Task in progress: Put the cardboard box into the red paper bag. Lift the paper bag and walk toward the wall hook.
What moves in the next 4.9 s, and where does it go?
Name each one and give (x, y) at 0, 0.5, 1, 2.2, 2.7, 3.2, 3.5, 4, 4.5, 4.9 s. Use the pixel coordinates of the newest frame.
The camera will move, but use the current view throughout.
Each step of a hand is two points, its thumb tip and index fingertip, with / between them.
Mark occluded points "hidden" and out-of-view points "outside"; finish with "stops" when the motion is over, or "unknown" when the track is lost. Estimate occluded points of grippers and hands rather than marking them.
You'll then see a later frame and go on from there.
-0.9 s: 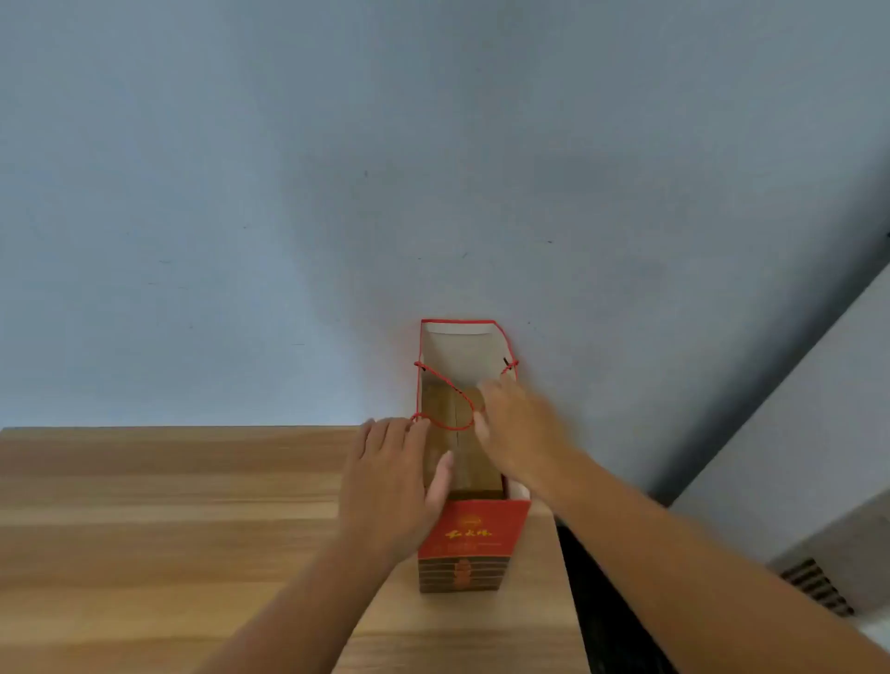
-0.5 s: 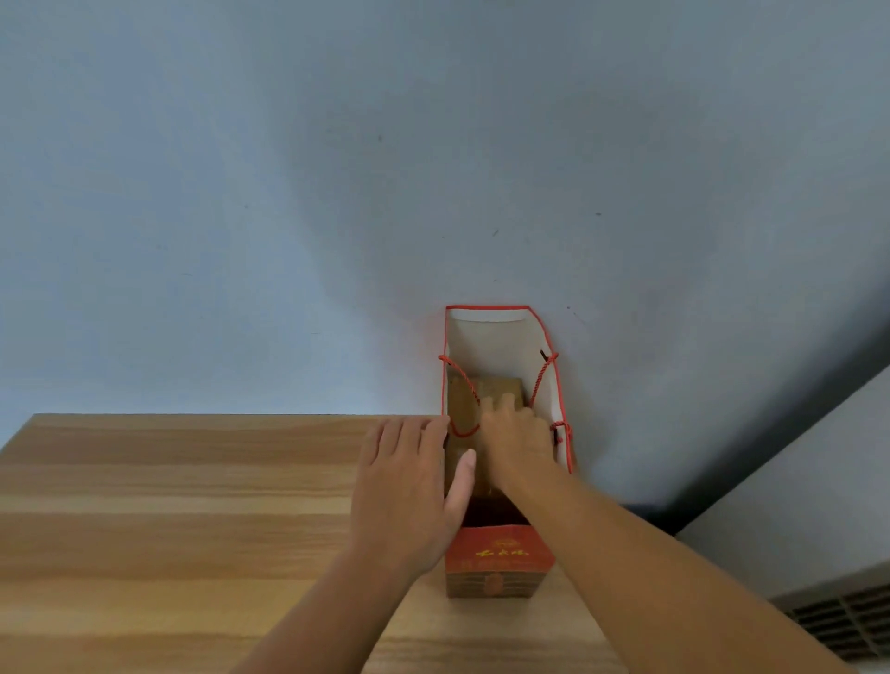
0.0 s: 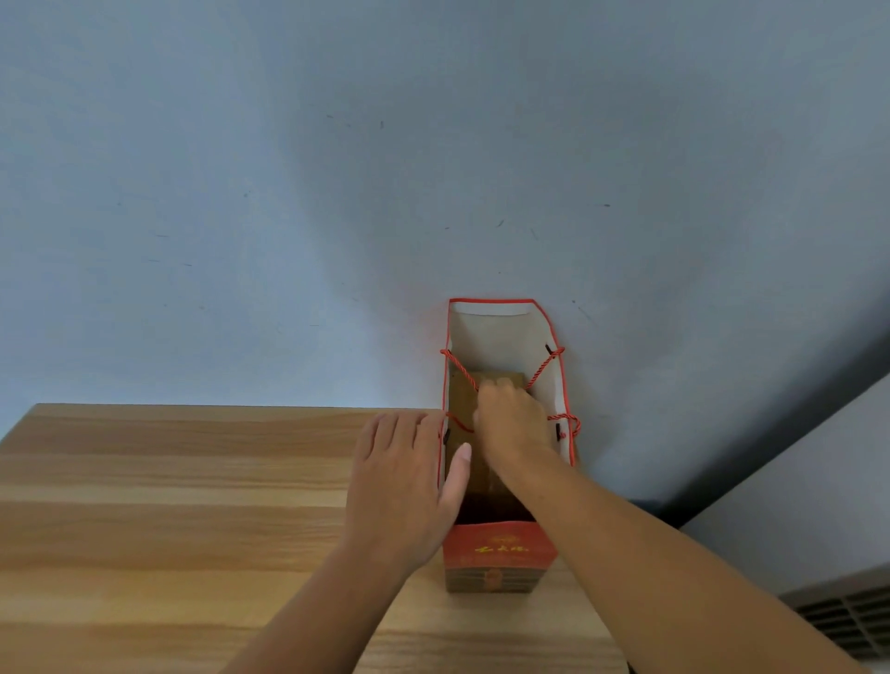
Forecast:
red paper bag with a cardboard box inside: (503, 452) (499, 474) (461, 532) outside hidden hidden outside outside outside outside
left hand: (465, 445)/(445, 425) (526, 402)/(512, 381) (495, 400)/(508, 398) outside unknown
right hand: (488, 412)/(484, 399) (495, 318)/(479, 306) (494, 331)/(474, 326) outside unknown

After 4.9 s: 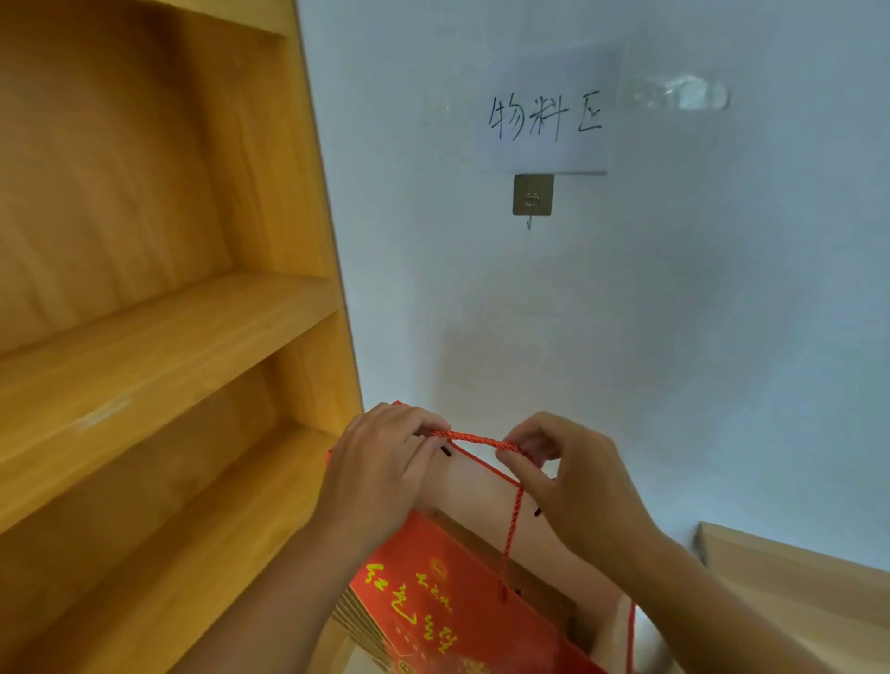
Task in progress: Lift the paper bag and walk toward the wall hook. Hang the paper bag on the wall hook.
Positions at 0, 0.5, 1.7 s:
red paper bag with a cardboard box inside: (476, 577) (512, 408) (517, 321)
left hand: (438, 433)/(450, 429) (481, 321)/(481, 315) (512, 249)/(516, 242)
right hand: (501, 451)/(504, 452) (523, 316)/(530, 316) (535, 236)/(537, 239)

